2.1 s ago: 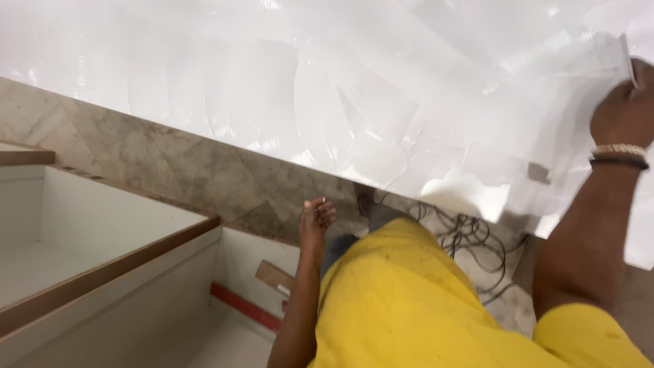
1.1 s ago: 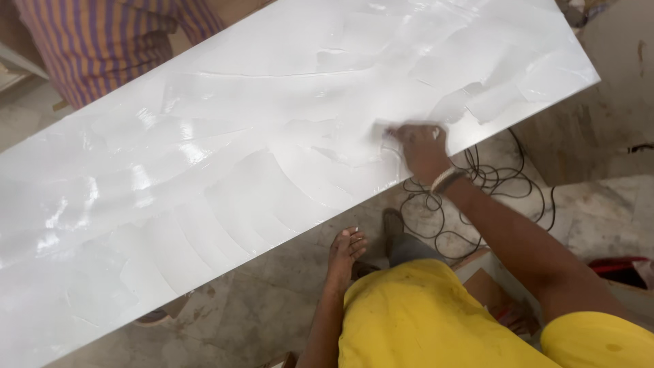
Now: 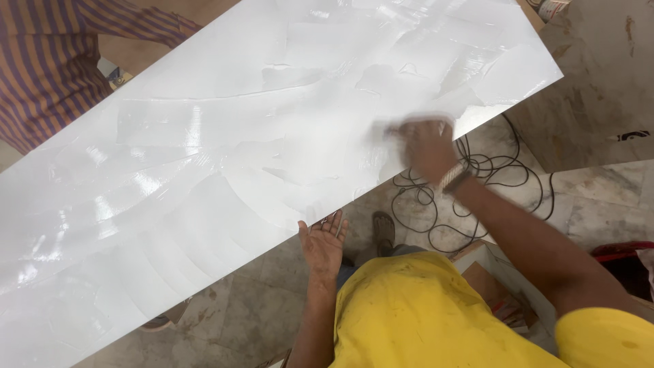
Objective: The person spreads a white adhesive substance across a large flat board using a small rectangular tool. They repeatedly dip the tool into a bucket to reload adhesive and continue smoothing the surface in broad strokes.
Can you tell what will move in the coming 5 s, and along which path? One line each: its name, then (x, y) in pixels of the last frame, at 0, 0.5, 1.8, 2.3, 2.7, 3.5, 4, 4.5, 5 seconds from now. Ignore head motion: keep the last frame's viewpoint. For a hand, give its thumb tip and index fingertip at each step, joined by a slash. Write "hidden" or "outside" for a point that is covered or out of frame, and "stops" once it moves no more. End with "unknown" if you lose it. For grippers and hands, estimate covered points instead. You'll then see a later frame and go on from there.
small rectangular spreader: (384, 131) (429, 85) (476, 145) (423, 127) (430, 105) (354, 64) (320, 219) (411, 87) (315, 87)
left hand: (298, 219)/(324, 209) (306, 214)/(328, 204) (324, 203)/(350, 197) (321, 205)/(345, 197) (320, 203)/(346, 195) (271, 256)/(297, 239) (257, 251)/(284, 240) (256, 270)/(268, 258) (241, 294)/(250, 280)
right hand: (407, 151)/(394, 128) (441, 109)/(430, 90) (493, 154)/(487, 135) (432, 153)/(438, 132) (434, 136)/(437, 110) (360, 91)/(370, 67) (344, 216)/(327, 196) (399, 112)/(414, 97) (319, 116)/(318, 95)

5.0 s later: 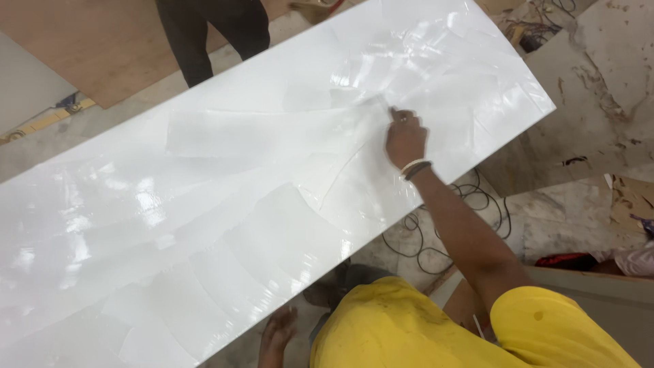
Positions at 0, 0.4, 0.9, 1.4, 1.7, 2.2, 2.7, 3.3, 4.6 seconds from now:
small rectangular spreader: (384, 105) (358, 132) (331, 71) (251, 152) (238, 221) (452, 93) (319, 74) (55, 266) (398, 107)
left hand: (285, 322)/(289, 307) (247, 333)/(250, 319) (154, 317)/(149, 299) (87, 345)/(89, 323) (97, 329)/(98, 307) (142, 327)/(139, 309) outside outside (113, 331)/(112, 315)
right hand: (386, 131)/(386, 112) (374, 152)/(368, 143) (329, 89)/(341, 74) (260, 176)/(253, 153) (263, 235)/(253, 221) (451, 112)/(457, 102) (320, 92)/(325, 81) (84, 284)/(64, 265) (392, 128)/(398, 123)

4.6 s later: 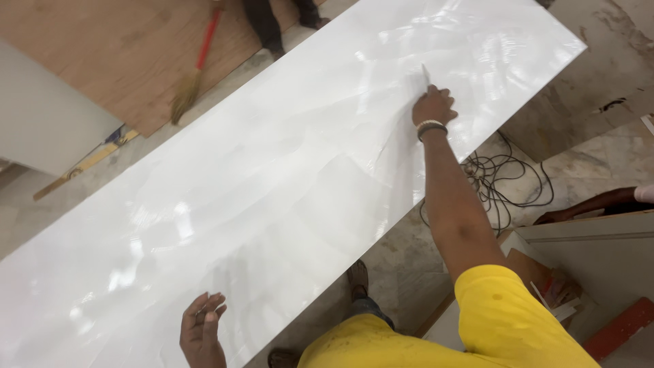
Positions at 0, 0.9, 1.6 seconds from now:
small rectangular spreader: (426, 77) (156, 314) (452, 114)
left hand: (212, 310)/(207, 298) outside (186, 355)/(182, 340)
right hand: (424, 97)/(428, 93) (182, 320)/(165, 308) (451, 129)/(453, 124)

